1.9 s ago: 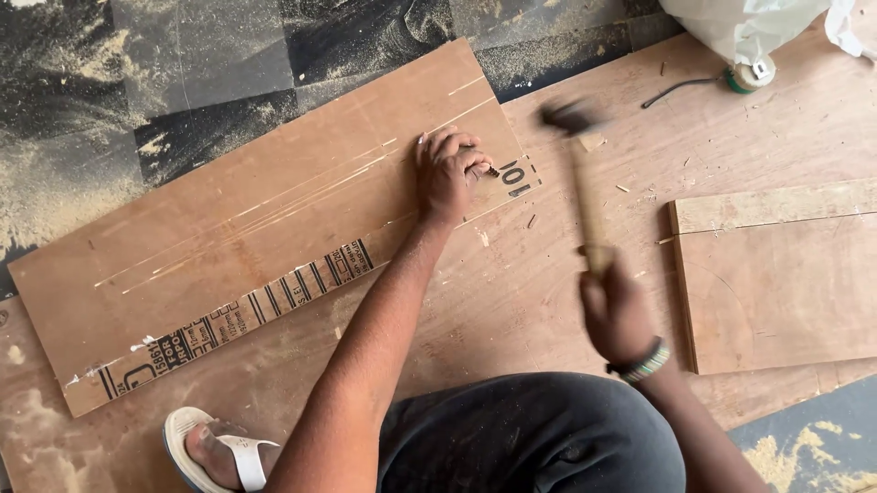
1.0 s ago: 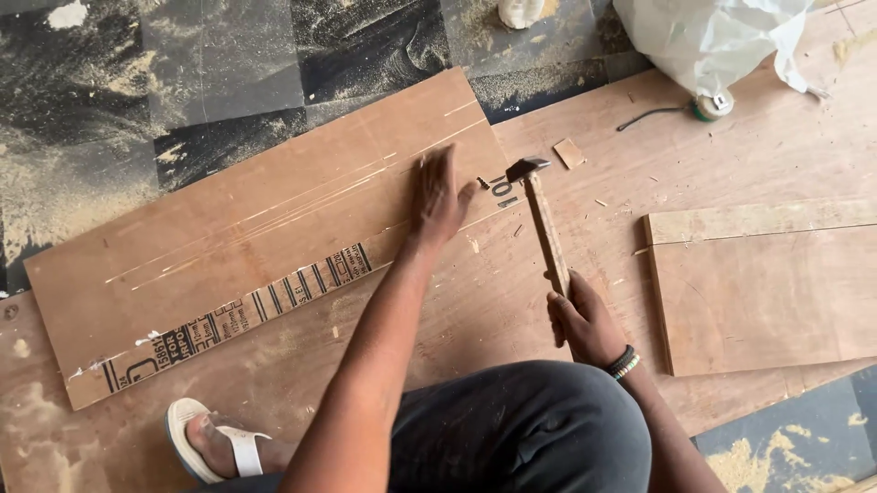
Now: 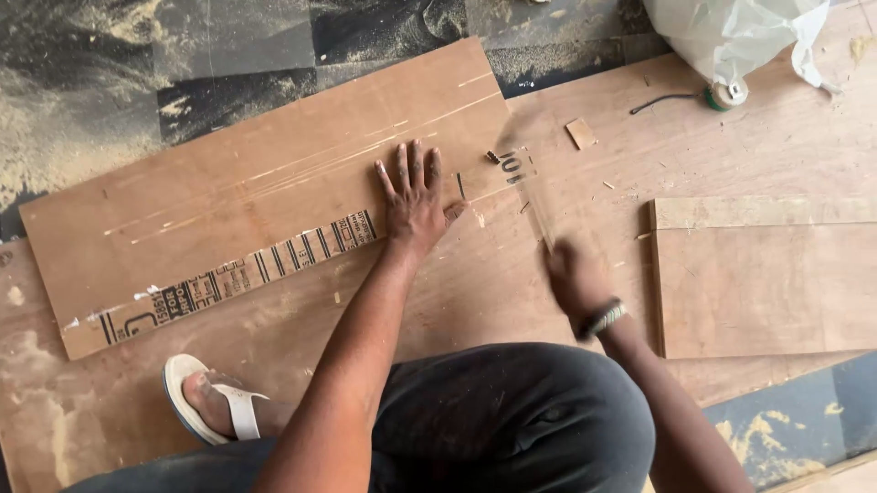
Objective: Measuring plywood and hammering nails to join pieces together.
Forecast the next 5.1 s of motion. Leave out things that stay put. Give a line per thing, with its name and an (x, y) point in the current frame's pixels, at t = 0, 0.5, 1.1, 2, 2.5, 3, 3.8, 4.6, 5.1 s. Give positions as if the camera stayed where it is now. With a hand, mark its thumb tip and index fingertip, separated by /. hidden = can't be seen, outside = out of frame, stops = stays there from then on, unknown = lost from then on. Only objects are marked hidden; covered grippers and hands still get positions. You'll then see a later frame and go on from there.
wooden-handled hammer: (534, 205) (525, 217) (598, 210) (535, 218) (571, 214) (552, 209) (561, 229) (536, 195) (587, 248)
small corrugated metal fastener: (492, 157) (492, 157) (492, 157) (482, 157) (488, 165) (487, 164) (486, 171) stops
left hand: (469, 205)/(432, 150) (467, 204)/(431, 150) (466, 193)/(434, 149) (481, 162)/(483, 158) (480, 161)/(479, 159) (483, 163)/(481, 162) (474, 190)/(468, 147) (474, 220)/(428, 146) (487, 188)/(485, 172)
right hand: (572, 246)/(568, 242) (548, 255)/(556, 252) (596, 254)/(584, 254) (553, 262)/(560, 267) (574, 266)/(568, 263) (552, 264)/(556, 270) (559, 287)/(553, 283) (563, 247)/(545, 244) (584, 303)/(577, 293)

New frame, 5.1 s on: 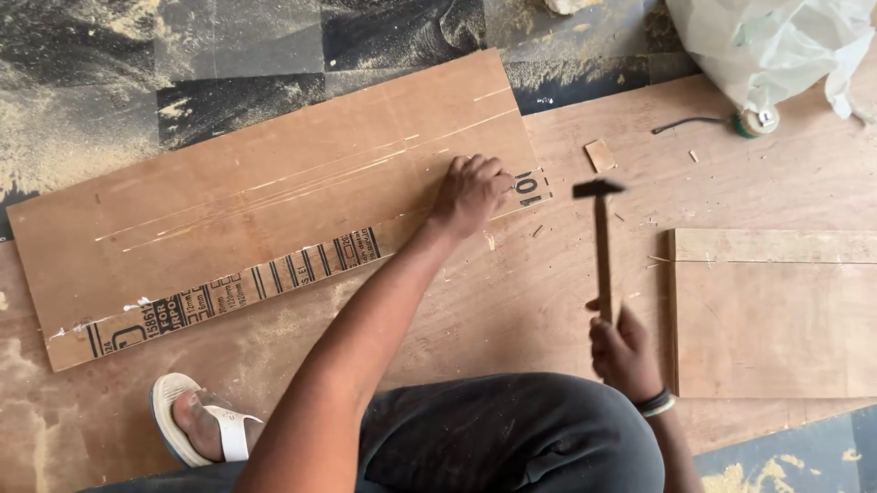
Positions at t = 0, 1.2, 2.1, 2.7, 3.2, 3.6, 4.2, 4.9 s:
wooden-handled hammer: (606, 263) (551, 229) (586, 214) (613, 213) (551, 250) (558, 226) (635, 157) (532, 232)
left hand: (506, 196)/(505, 179) (491, 173)/(490, 169) (487, 159)/(486, 169) (489, 160)/(490, 169) (497, 213)/(476, 156) (482, 230)/(468, 164) (480, 229)/(451, 175) (479, 228)/(449, 175)
right hand: (599, 319)/(591, 308) (554, 284)/(550, 277) (584, 282)/(578, 271) (586, 284)/(580, 272) (555, 304)/(548, 291) (562, 276)/(555, 266) (601, 254)/(596, 256) (556, 272)/(559, 272)

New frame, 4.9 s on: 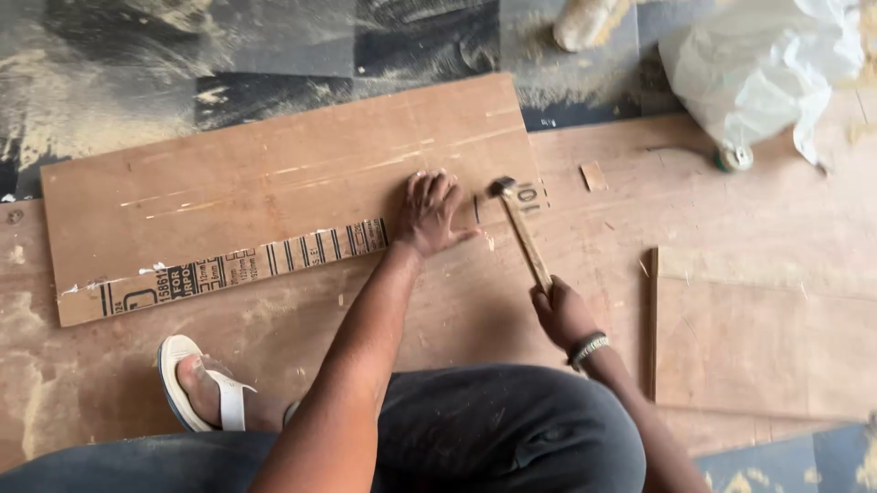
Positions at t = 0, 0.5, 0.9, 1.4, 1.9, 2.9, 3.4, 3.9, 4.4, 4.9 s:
wooden-handled hammer: (528, 244) (627, 216) (570, 248) (580, 219) (604, 217) (576, 224) (558, 205) (587, 268) (576, 286) (580, 284)
left hand: (477, 237)/(454, 184) (476, 237)/(453, 185) (502, 188)/(503, 178) (501, 184)/(503, 179) (497, 183)/(497, 180) (488, 232)/(444, 147) (485, 231)/(443, 146) (490, 200)/(497, 174) (499, 187)/(487, 183) (489, 201)/(490, 191)
right hand: (547, 283)/(551, 284) (605, 276)/(589, 269) (571, 292)/(558, 286) (567, 284)/(568, 275) (581, 281)/(578, 271) (580, 269)/(568, 272) (583, 249)/(569, 272) (587, 320)/(574, 319) (574, 332)/(562, 335) (577, 328)/(563, 331)

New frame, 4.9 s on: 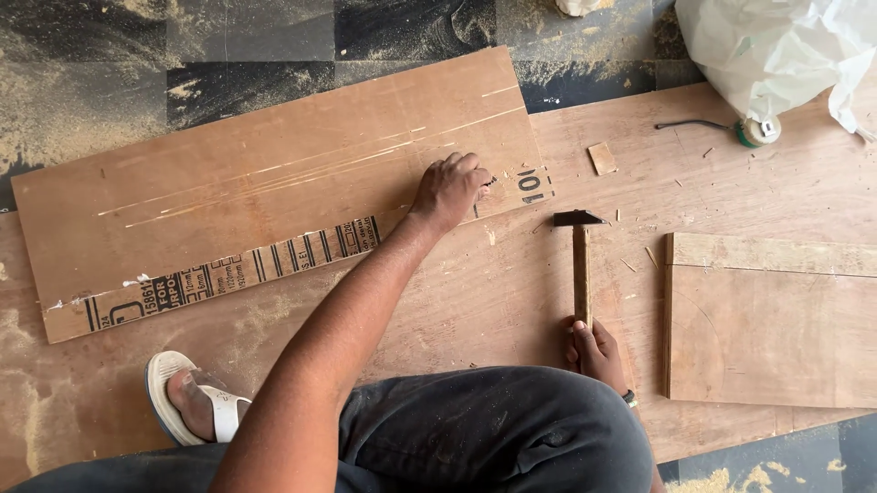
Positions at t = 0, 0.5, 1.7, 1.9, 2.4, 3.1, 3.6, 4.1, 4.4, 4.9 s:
wooden-handled hammer: (581, 277) (579, 184) (554, 237) (548, 239) (510, 241) (549, 242) (530, 235) (513, 233) (509, 236) (569, 219)
small corrugated metal fastener: (489, 181) (319, 224) (450, 213) (453, 212) (454, 215) (455, 208) (455, 212) (454, 212) (453, 212) (471, 198)
left hand: (483, 192)/(483, 181) (326, 227)/(321, 225) (453, 214)/(441, 221) (452, 215)/(442, 224) (454, 218)/(442, 226) (448, 216)/(440, 204) (457, 217)/(446, 219) (456, 219)/(443, 220) (460, 218)/(445, 221) (458, 215)/(450, 217)
right hand: (579, 323)/(564, 326) (568, 214)/(568, 203) (568, 296)/(564, 282) (565, 296)/(561, 281) (541, 290)/(545, 270) (556, 298)/(553, 286) (554, 291)/(552, 279) (544, 283)/(545, 262) (546, 276)/(550, 268) (581, 275)/(575, 254)

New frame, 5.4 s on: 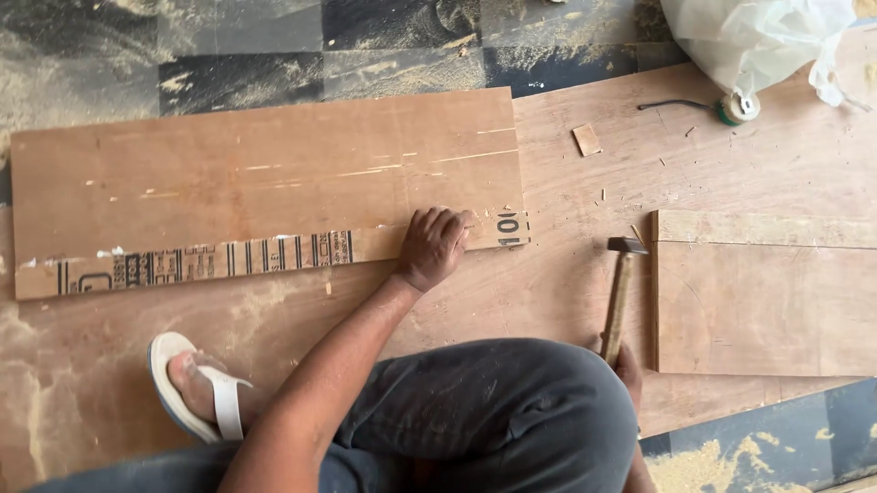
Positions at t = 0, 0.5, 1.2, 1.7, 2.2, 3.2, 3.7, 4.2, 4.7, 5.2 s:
wooden-handled hammer: (618, 301) (612, 292) (542, 227) (531, 227) (545, 216) (532, 222) (534, 225) (532, 228) (542, 227) (571, 217)
small corrugated metal fastener: (478, 182) (496, 167) (495, 172) (494, 172) stops
left hand: (463, 229)/(467, 214) (490, 168)/(497, 147) (478, 157)/(506, 148) (490, 155)/(505, 146) (484, 157)/(501, 135) (486, 158)/(502, 141) (485, 158)/(505, 148) (483, 160)/(514, 131) (483, 165)/(510, 135) (485, 169)/(501, 138)
right hand: (591, 351)/(598, 334) (588, 346)/(594, 331) (545, 283)/(550, 266) (535, 280)/(541, 264) (544, 280)/(549, 269) (541, 283)/(545, 267) (545, 284)/(549, 265) (543, 284)/(546, 278) (549, 289)/(556, 293) (562, 276)/(561, 261)

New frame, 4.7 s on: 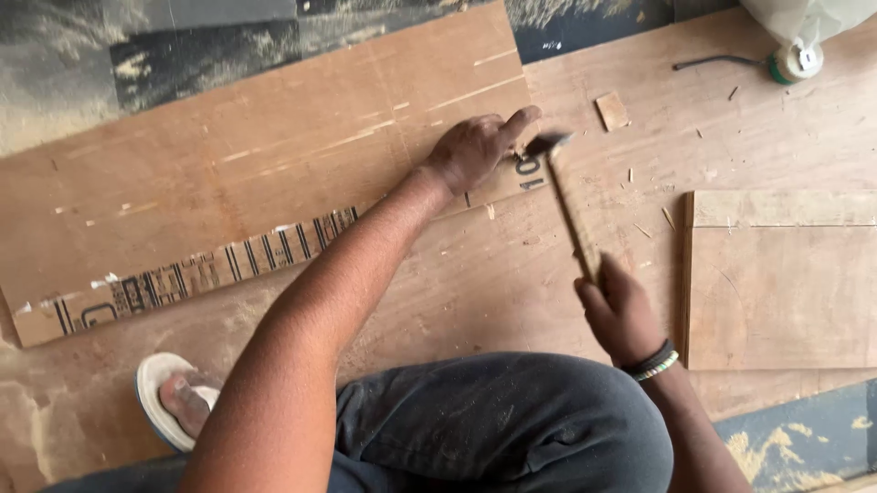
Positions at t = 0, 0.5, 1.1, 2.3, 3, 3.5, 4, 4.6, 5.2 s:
wooden-handled hammer: (573, 212) (608, 204) (568, 212) (769, 158) (614, 289) (723, 325) (666, 301) (580, 264) (529, 254)
left hand: (504, 138)/(536, 105) (506, 143)/(525, 107) (487, 193)/(437, 109) (488, 189)/(442, 105) (288, 208)/(288, 164) (296, 293)/(292, 268) (226, 286)/(192, 200) (418, 269)/(409, 240) (523, 172)/(523, 141)
right hand: (580, 283)/(588, 286) (597, 273)/(596, 254) (564, 274)/(560, 254) (678, 260)/(657, 256) (607, 356)/(624, 339) (746, 417)/(749, 387) unknown

